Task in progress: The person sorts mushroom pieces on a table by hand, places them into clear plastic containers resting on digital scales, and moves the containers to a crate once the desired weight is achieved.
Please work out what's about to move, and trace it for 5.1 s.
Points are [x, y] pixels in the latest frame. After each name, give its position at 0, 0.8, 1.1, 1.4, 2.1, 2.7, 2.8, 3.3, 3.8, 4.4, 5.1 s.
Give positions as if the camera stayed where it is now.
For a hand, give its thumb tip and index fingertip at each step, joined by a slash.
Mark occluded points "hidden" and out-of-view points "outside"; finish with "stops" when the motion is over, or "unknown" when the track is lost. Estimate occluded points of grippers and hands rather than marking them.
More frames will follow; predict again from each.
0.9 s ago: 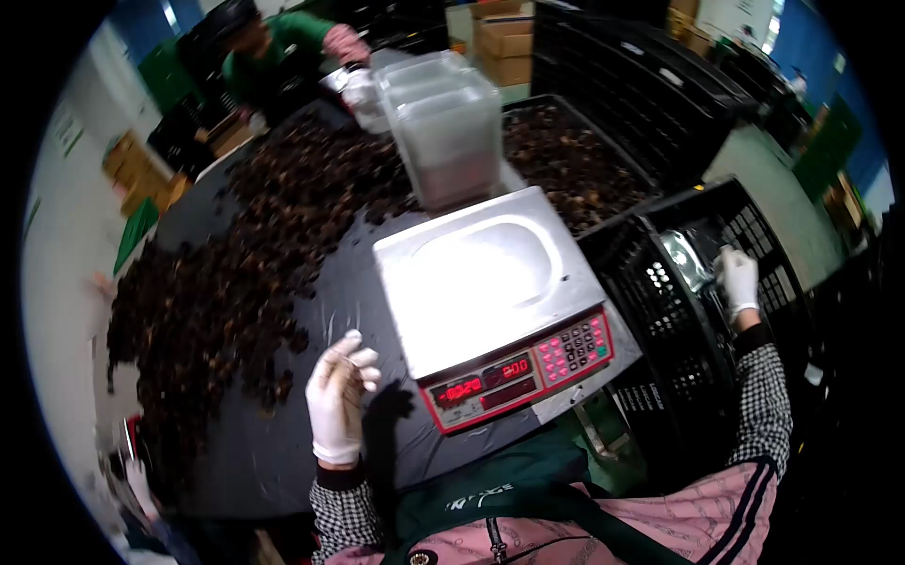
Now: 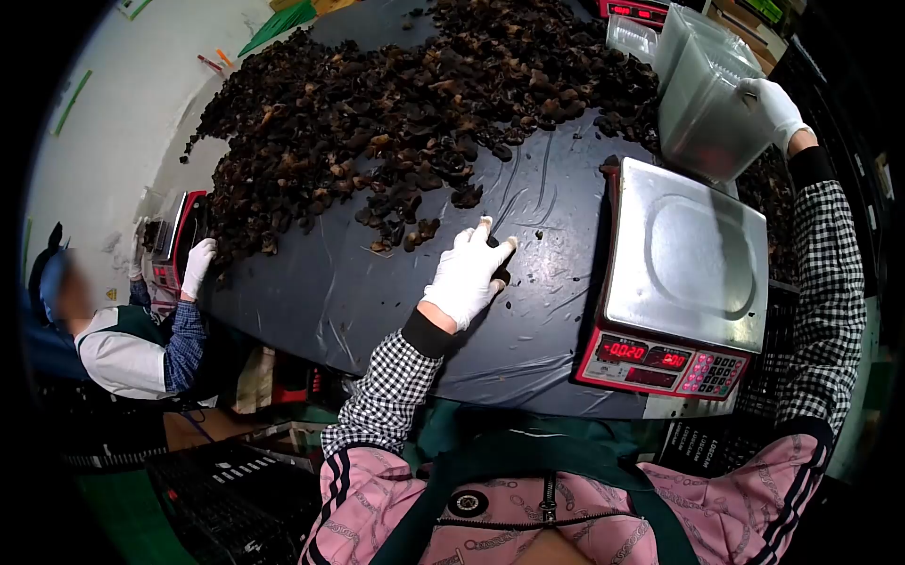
clear plastic clamshell container: [715, 51] [745, 50] [699, 240] [678, 262] [706, 262] stops
small handful of dark mushrooms: [465, 196] [459, 200] [573, 212] [708, 294] [715, 311] stops
handful of dark mushroom pieces: hidden hidden hidden hidden hidden [496, 343] [491, 337] [493, 324] [492, 324] [492, 323] [487, 330]
left hand: [494, 280]/[510, 239] [458, 201]/[460, 188] [560, 219]/[572, 199] [709, 302]/[715, 293] [436, 230]/[442, 213] [391, 230]/[386, 213] [389, 228]/[387, 213] [426, 196]/[413, 171] [500, 304]/[502, 276] [404, 228]/[415, 216] [432, 167]/[417, 112]
right hand: [747, 95]/[740, 87] [793, 118]/[796, 99] [710, 319]/[716, 307] [695, 361]/[712, 335] [693, 342]/[690, 304] [495, 326]/[475, 312] [489, 324]/[468, 303] [486, 315]/[466, 278] [521, 269]/[488, 263] [503, 295]/[478, 300] [494, 302]/[467, 308]

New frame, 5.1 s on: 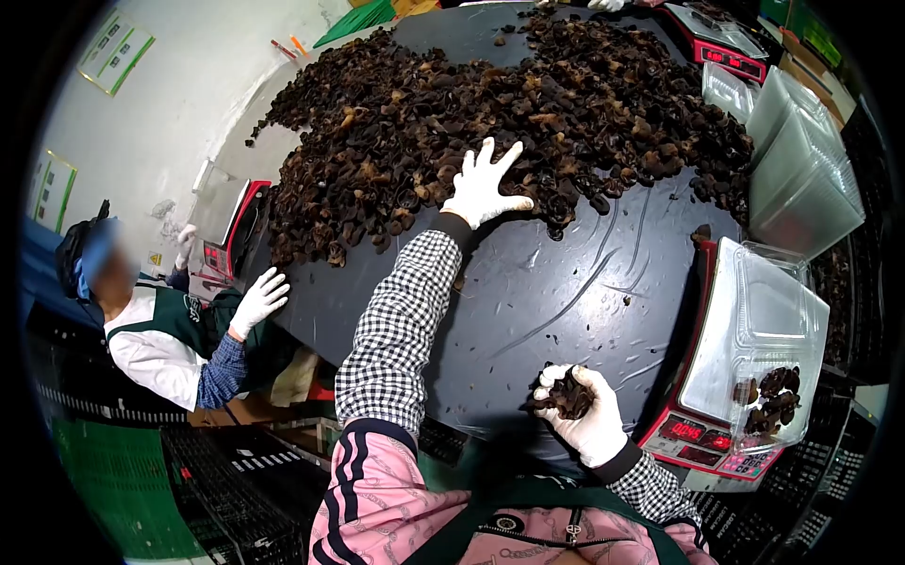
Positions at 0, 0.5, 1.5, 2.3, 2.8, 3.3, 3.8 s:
handful of dark mushroom pieces: [570, 397] [566, 404] [809, 392] hidden hidden hidden hidden
large handful of dark mushrooms: [498, 175] [518, 178] [789, 344] [789, 402] [784, 402] [780, 400] [770, 391]
left hand: [528, 210]/[519, 148] [541, 199]/[541, 180] [815, 315]/[808, 297] [773, 427]/[824, 358] [796, 376]/[822, 357] [793, 365]/[821, 355] [721, 317]/[740, 295]
right hand: [581, 369]/[554, 372] [576, 376]/[549, 379] [812, 383]/[818, 361] [802, 429]/[827, 393] [790, 430]/[804, 404] [806, 410]/[819, 410] [810, 428]/[820, 410]

